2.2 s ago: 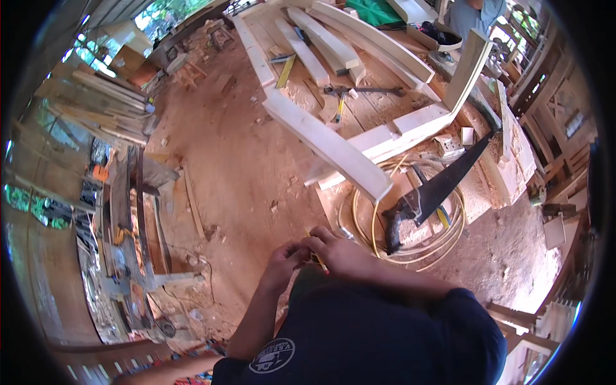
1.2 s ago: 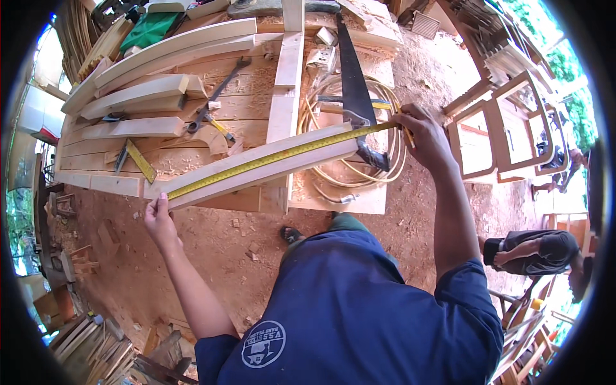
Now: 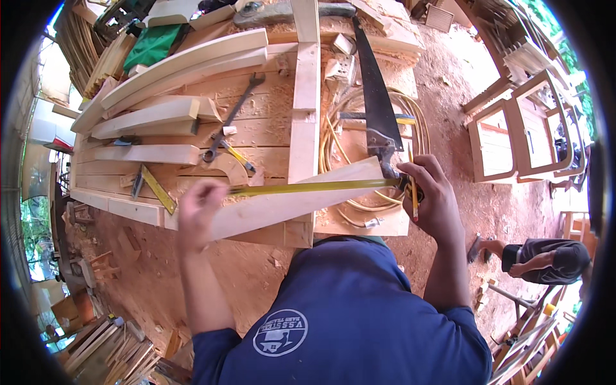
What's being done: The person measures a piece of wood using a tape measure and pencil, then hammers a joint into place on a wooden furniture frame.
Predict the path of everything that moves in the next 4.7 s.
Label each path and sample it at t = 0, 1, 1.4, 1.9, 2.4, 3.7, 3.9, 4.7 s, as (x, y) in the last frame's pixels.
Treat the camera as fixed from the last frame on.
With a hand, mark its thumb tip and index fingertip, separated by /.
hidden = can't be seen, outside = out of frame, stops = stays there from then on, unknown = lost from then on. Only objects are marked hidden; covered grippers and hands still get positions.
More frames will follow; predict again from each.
yellow and black tape measure: (404, 181) (391, 178) (384, 177) stops
yellow pencil: (415, 199) (410, 183) (428, 187) (386, 223) (381, 248) (368, 186) (383, 216) (397, 233)
try square with yellow blade: (157, 189) (161, 189) (126, 176) (356, 143) (345, 200) (348, 210) (348, 210) (373, 186)
pale wooden beam: (292, 202) (292, 202) (292, 202) (292, 202) (292, 202) (292, 202) (292, 202) (279, 190)
left hand: (218, 192)/(218, 186) (167, 180)/(149, 173) (139, 167)/(132, 166) (354, 185)/(346, 168) (307, 166)/(292, 144) (309, 175)/(295, 154) (306, 176)/(293, 155) (292, 196)/(284, 162)
right hand: (412, 191)/(405, 167) (398, 175)/(404, 167) (407, 177)/(405, 179) (356, 228)/(370, 225) (361, 253)/(372, 252) (356, 185)/(357, 178) (367, 209)/(366, 203) (378, 218)/(371, 222)

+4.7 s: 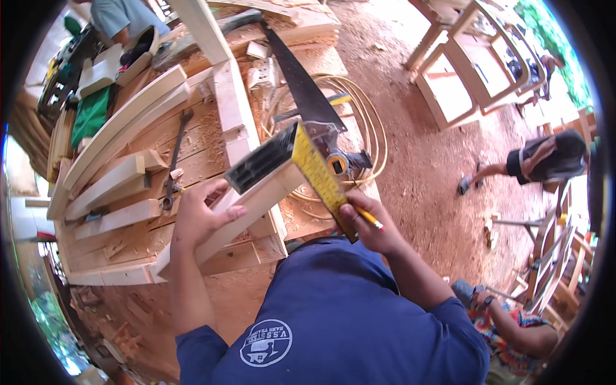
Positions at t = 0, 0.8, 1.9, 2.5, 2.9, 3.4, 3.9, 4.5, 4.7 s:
yellow pencil: (365, 215) (329, 208) (324, 190) (323, 190) (323, 188) (333, 191) (334, 183) (322, 184) (332, 211)
try square with yellow blade: (322, 178) (292, 187) (287, 175) (287, 176) (288, 177) (289, 180) (291, 182) (297, 184) (293, 190)
pale wooden beam: (236, 214) (249, 214) (247, 223) (249, 226) (246, 223) (245, 218) (244, 217) (243, 213) (239, 215)
left hand: (249, 216)/(233, 186) (256, 195)/(237, 168) (255, 199)/(235, 174) (255, 201)/(237, 176) (255, 200)/(236, 174) (254, 198)/(234, 174) (254, 196)/(236, 171) (254, 196)/(236, 173) (254, 199)/(233, 178)
right hand: (339, 207)/(334, 213) (315, 209)/(312, 205) (312, 193)/(302, 176) (309, 193)/(300, 177) (310, 190)/(300, 176) (318, 196)/(308, 180) (317, 187)/(308, 171) (306, 189)/(299, 175) (319, 211)/(316, 204)

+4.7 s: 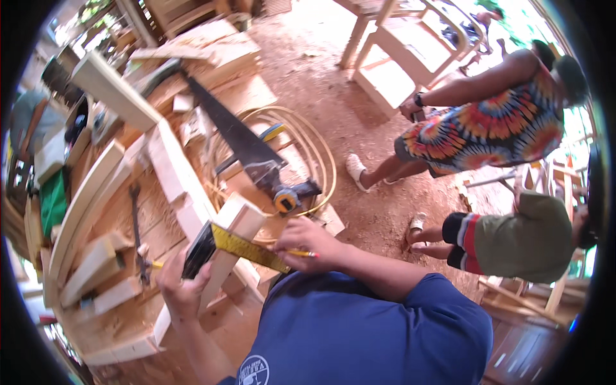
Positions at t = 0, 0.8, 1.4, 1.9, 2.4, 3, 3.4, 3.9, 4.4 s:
yellow pencil: (292, 252) (286, 223) hidden hidden hidden hidden hidden hidden (552, 251)
try square with yellow blade: (246, 248) (257, 270) (118, 244) (139, 247) (136, 254) stops
pale wooden beam: (212, 269) (217, 266) (217, 271) (217, 271) (216, 273) (226, 266) (226, 268) (225, 272) (161, 181)
left hand: (216, 263)/(192, 247) (217, 278)/(206, 288) (117, 293)/(124, 293) (149, 284)/(131, 277) (233, 293)/(204, 255) (238, 290)/(210, 255) (236, 288)/(210, 253) (236, 291)/(212, 252) (172, 198)/(158, 158)
right hand: (279, 255)/(275, 249) (278, 238)/(277, 230) unknown

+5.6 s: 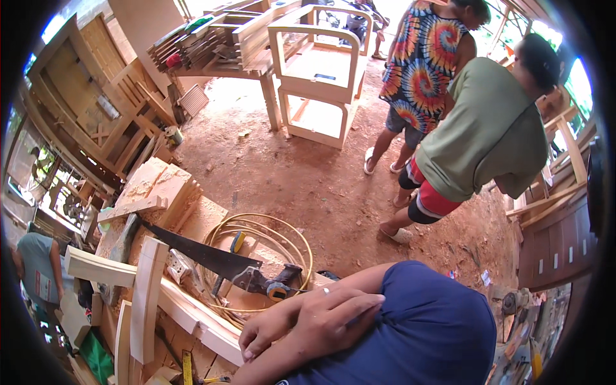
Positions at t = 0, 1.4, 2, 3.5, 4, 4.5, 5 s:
hand saw: (214, 259) (214, 259) (217, 257) (222, 258) (223, 226) (212, 272) (203, 294)
left hand: (373, 334)/(378, 326) (323, 354)/(323, 341) (325, 333)/(324, 330) (332, 334)/(330, 330) (334, 337)/(328, 325) (161, 332)/(133, 314) (149, 324)/(131, 307)
right hand: (249, 360)/(259, 361) (292, 291)/(288, 287) (282, 287)/(270, 280) (294, 265)/(266, 256) (319, 249)/(300, 232) (306, 290)/(302, 283) (300, 316)/(288, 298)

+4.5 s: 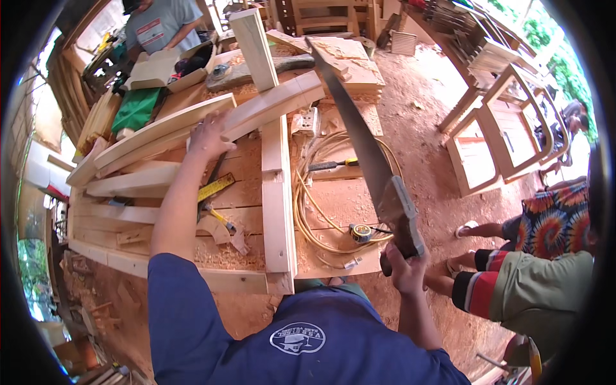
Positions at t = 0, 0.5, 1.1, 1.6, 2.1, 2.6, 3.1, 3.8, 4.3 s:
hand saw: (368, 154) (339, 159) (329, 160) (334, 155) (333, 126) (326, 114) (326, 118) (306, 83) (320, 110)
left hand: (231, 145)/(228, 110) (228, 130)/(232, 105) (289, 112)/(293, 89) (290, 111)/(288, 83) (292, 111)/(291, 85) stops
right hand: (390, 245)/(393, 237) (361, 256)/(370, 235) (348, 259)/(365, 232) (344, 261)/(368, 224) (347, 213)/(366, 180) (339, 188)/(352, 161) (339, 191)/(356, 161) (319, 137)/(330, 123) (334, 176)/(343, 152)

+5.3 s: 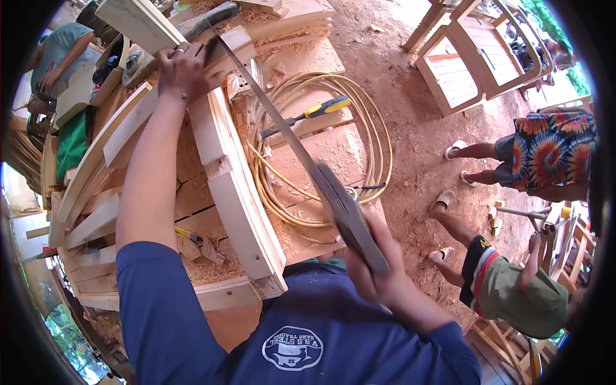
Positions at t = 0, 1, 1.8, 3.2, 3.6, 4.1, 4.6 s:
pale wooden beam: (173, 94) (163, 103) (169, 93) (170, 89) stops
hand saw: (286, 130) (212, 30) (254, 86) (242, 72) (246, 83) (297, 154) (251, 83)
left hand: (215, 73)/(204, 48) (226, 77)/(210, 48) (202, 85)/(167, 66) (195, 87)/(168, 72) stops
right hand: (339, 243)/(354, 191) (270, 94)/(272, 74) (311, 178)/(315, 138) (290, 168)/(294, 127) (295, 172)/(297, 130) (354, 273)/(357, 236) (296, 179)/(300, 139)

